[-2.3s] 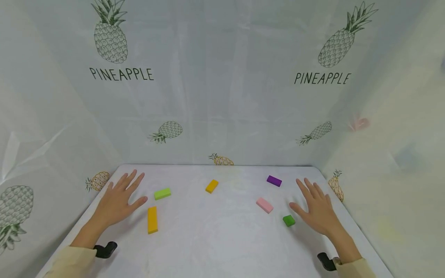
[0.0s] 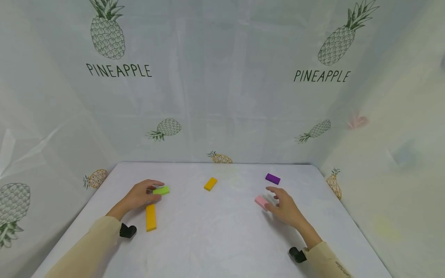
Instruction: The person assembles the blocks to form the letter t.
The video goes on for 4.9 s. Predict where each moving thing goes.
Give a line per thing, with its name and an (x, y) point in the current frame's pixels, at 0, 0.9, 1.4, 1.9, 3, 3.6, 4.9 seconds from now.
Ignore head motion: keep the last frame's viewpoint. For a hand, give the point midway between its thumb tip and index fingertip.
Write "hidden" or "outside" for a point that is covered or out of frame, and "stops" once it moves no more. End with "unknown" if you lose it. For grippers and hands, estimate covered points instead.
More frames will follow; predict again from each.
light green block: (161, 191) (161, 191) (161, 191) (161, 191) (162, 190) (163, 191) (190, 199)

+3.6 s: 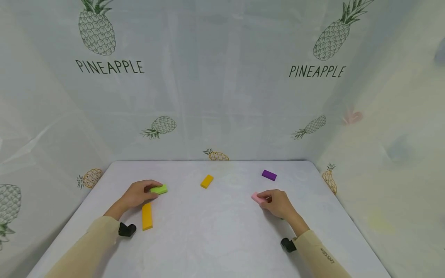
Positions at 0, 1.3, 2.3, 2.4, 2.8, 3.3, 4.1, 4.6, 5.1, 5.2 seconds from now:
light green block: (159, 189) (186, 197) (209, 204) (211, 204) (215, 206) stops
left hand: (158, 193) (186, 201) (210, 208) (212, 208) (218, 209) stops

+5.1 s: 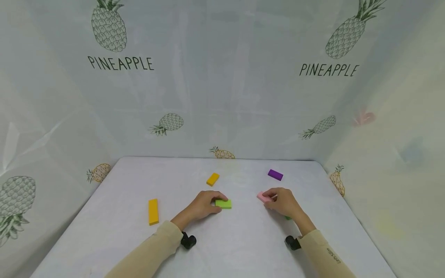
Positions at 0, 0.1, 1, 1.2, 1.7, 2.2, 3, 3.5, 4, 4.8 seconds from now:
pink block: (265, 198) (265, 198) (259, 199) (257, 200) (251, 203) (246, 203) (240, 204) stops
right hand: (267, 203) (267, 202) (262, 202) (261, 202) (254, 205) (249, 206) (243, 206) stops

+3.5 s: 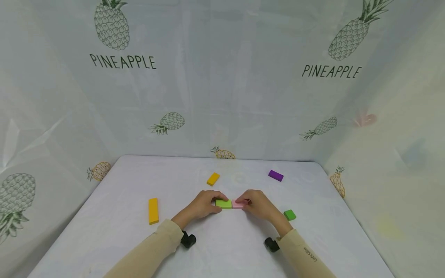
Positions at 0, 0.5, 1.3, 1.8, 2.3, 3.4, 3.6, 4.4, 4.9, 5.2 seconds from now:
left hand: (226, 208) (225, 209) (226, 208) (226, 208) (226, 208) (226, 206) (225, 199) (213, 182) stops

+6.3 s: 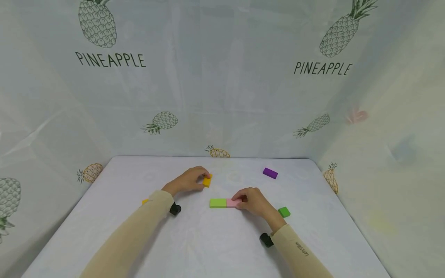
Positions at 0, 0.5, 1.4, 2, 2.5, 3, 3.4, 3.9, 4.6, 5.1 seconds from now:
short yellow block: (207, 181) (208, 181) (218, 186) (223, 189) stops
left hand: (207, 184) (208, 185) (219, 190) (224, 193) (225, 194) (225, 191) (225, 186) (225, 188) (226, 190) (227, 191)

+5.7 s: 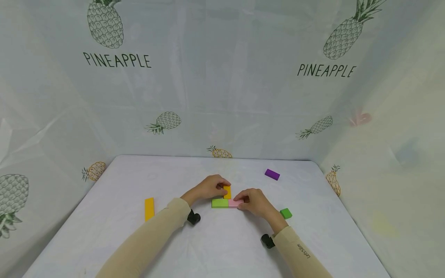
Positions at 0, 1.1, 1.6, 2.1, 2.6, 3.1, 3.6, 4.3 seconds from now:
left hand: (229, 192) (229, 190) (221, 186) (201, 187) (175, 197) (158, 208) (150, 218) (148, 219)

